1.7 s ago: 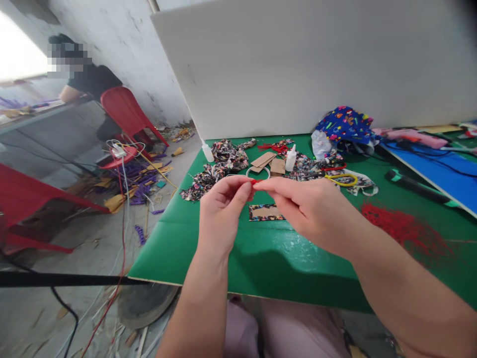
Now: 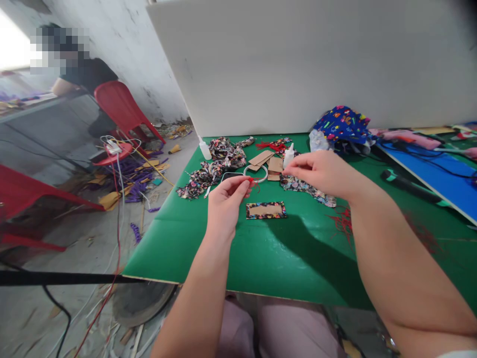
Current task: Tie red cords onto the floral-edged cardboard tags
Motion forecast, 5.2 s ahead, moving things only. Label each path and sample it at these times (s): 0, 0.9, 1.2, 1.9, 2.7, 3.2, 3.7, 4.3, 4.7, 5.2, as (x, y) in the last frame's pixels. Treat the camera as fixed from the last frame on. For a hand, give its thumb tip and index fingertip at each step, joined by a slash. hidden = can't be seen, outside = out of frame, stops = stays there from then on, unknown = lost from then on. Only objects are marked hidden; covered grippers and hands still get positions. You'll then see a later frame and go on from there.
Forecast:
small bunch of red cords: (251, 185) (255, 183) (257, 182) (287, 219) (280, 206) (287, 205) (285, 204) (285, 210) (290, 205) (288, 205)
left hand: (250, 182)/(250, 178) (257, 186)/(259, 181) (259, 186)/(257, 180) (290, 203)/(289, 221) (282, 207)/(288, 187) (286, 209)/(290, 196) (285, 206)/(286, 204) (292, 219)/(288, 187) (284, 210)/(290, 196) (285, 206)/(287, 204)
right hand: (286, 171)/(285, 177) (261, 186)/(254, 182) (262, 183)/(257, 184) (285, 211)/(285, 219) (285, 207)/(280, 204) (288, 205)/(285, 206) (288, 204)/(287, 205) (288, 207)/(287, 208) (288, 207)/(285, 209) (289, 204)/(289, 206)

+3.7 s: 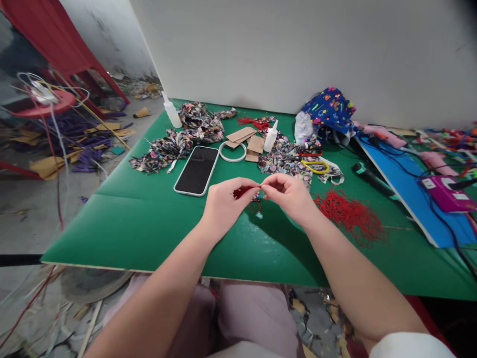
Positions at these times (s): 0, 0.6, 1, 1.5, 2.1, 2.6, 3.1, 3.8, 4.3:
small bunch of red cords: (257, 188) (257, 195) (263, 189) (261, 189) (258, 189) (252, 183) (237, 174) stops
left hand: (257, 190)/(258, 188) (263, 204)/(263, 169) (256, 194)/(265, 180) (257, 190)/(259, 188) (255, 191)/(258, 188) (246, 185)/(251, 182) (232, 176)/(236, 173) stops
right hand: (261, 188)/(260, 189) (260, 191)/(259, 193) (261, 191)/(257, 193) (262, 188)/(262, 190) (262, 187)/(262, 189) (260, 187)/(259, 179) (250, 202)/(251, 202) (249, 202)/(250, 205) (253, 197)/(252, 197)

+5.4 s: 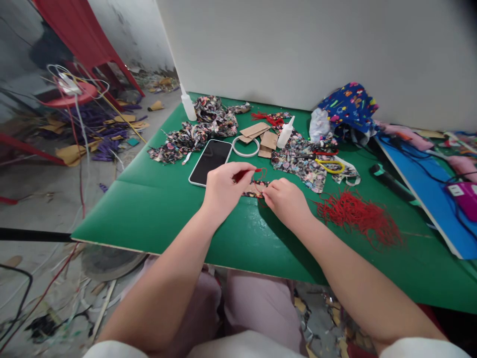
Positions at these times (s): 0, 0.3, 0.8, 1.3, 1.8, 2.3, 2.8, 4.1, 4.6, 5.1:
small bunch of red cords: (256, 171) (257, 172) (257, 172) (258, 173) (268, 184) (272, 188) (273, 185) stops
left hand: (251, 172)/(256, 170) (251, 173)/(256, 170) (251, 172)/(255, 171) (252, 174)/(257, 173) (261, 184)/(268, 183) (267, 188)/(273, 187) (267, 188)/(273, 187) (264, 182)/(268, 181) (265, 186)/(271, 185) (268, 186)/(271, 185)
right hand: (265, 194)/(260, 191) (262, 191)/(263, 193) (272, 184)/(274, 185) (278, 178)/(278, 173) (286, 175)/(283, 174) (281, 180)/(278, 178) (278, 182)/(273, 180) (276, 183)/(271, 182) (280, 181)/(276, 180) (275, 184)/(272, 183)

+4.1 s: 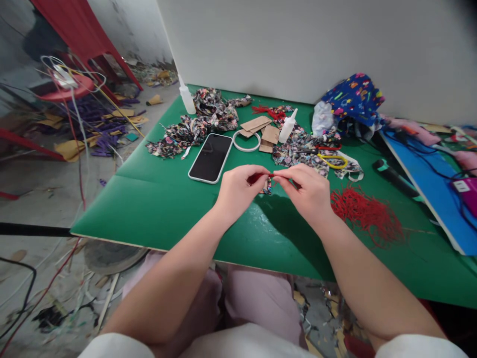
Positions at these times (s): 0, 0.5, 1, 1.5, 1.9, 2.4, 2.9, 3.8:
small bunch of red cords: (270, 176) (272, 179) (272, 178) (271, 178) (269, 175) (268, 171) (273, 175) (268, 187)
left hand: (265, 177)/(270, 176) (267, 180)/(272, 180) (270, 181)/(273, 180) (269, 179)/(273, 178) (266, 176)/(268, 174) (267, 171)/(265, 169) (273, 175)/(273, 174) (267, 188)/(269, 190)
right hand: (278, 178)/(273, 176) (281, 175)/(278, 175) (277, 178)/(274, 177) (278, 178)/(274, 178) (277, 179)/(274, 178) (277, 179)/(269, 175) (277, 175)/(271, 176) (272, 188)/(271, 192)

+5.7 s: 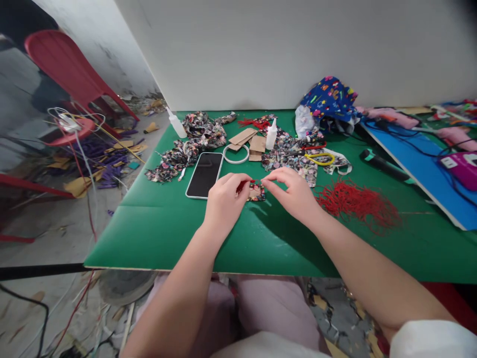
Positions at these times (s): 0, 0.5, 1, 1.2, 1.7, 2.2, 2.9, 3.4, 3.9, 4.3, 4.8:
small bunch of red cords: (252, 185) (259, 184) (257, 189) (256, 191) (256, 191) (259, 189) (260, 184) (260, 185) (256, 182) (261, 183) (262, 183)
left hand: (247, 183)/(251, 183) (258, 184)/(259, 184) (260, 182)/(259, 186) (261, 183)/(258, 185) (260, 182)/(256, 186) (264, 188)/(259, 186) (261, 186)/(258, 184) (262, 187)/(258, 183) (256, 181)/(253, 179) (259, 184)/(257, 182) (262, 185)/(259, 181)

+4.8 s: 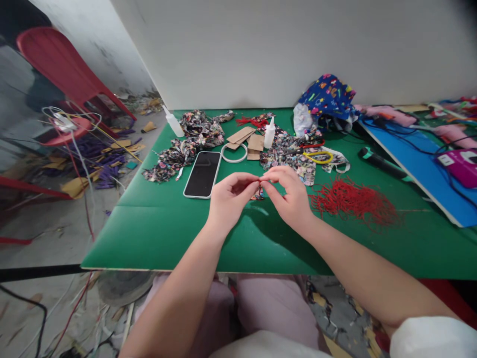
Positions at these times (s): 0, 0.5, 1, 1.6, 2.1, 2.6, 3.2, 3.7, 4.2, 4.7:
small bunch of red cords: (259, 182) (259, 181) (254, 181) (253, 179) (250, 181) (250, 188) (252, 198) (258, 189) (255, 181) (256, 182)
left hand: (260, 184)/(257, 180) (259, 182)/(258, 178) (254, 179)/(253, 174) (253, 178)/(252, 174) (253, 179)/(253, 176) (255, 183)/(255, 181) (249, 199)/(256, 200) (254, 190)/(260, 189) (252, 186)/(256, 181) (254, 185)/(257, 182)
right hand: (266, 184)/(260, 182) (263, 185)/(260, 182) (257, 189)/(258, 190) (261, 191)/(250, 187) (264, 189)/(251, 182) (265, 190)/(253, 186) (258, 194)/(257, 197) (259, 190)/(257, 193) (262, 188)/(254, 189) (263, 188)/(256, 190)

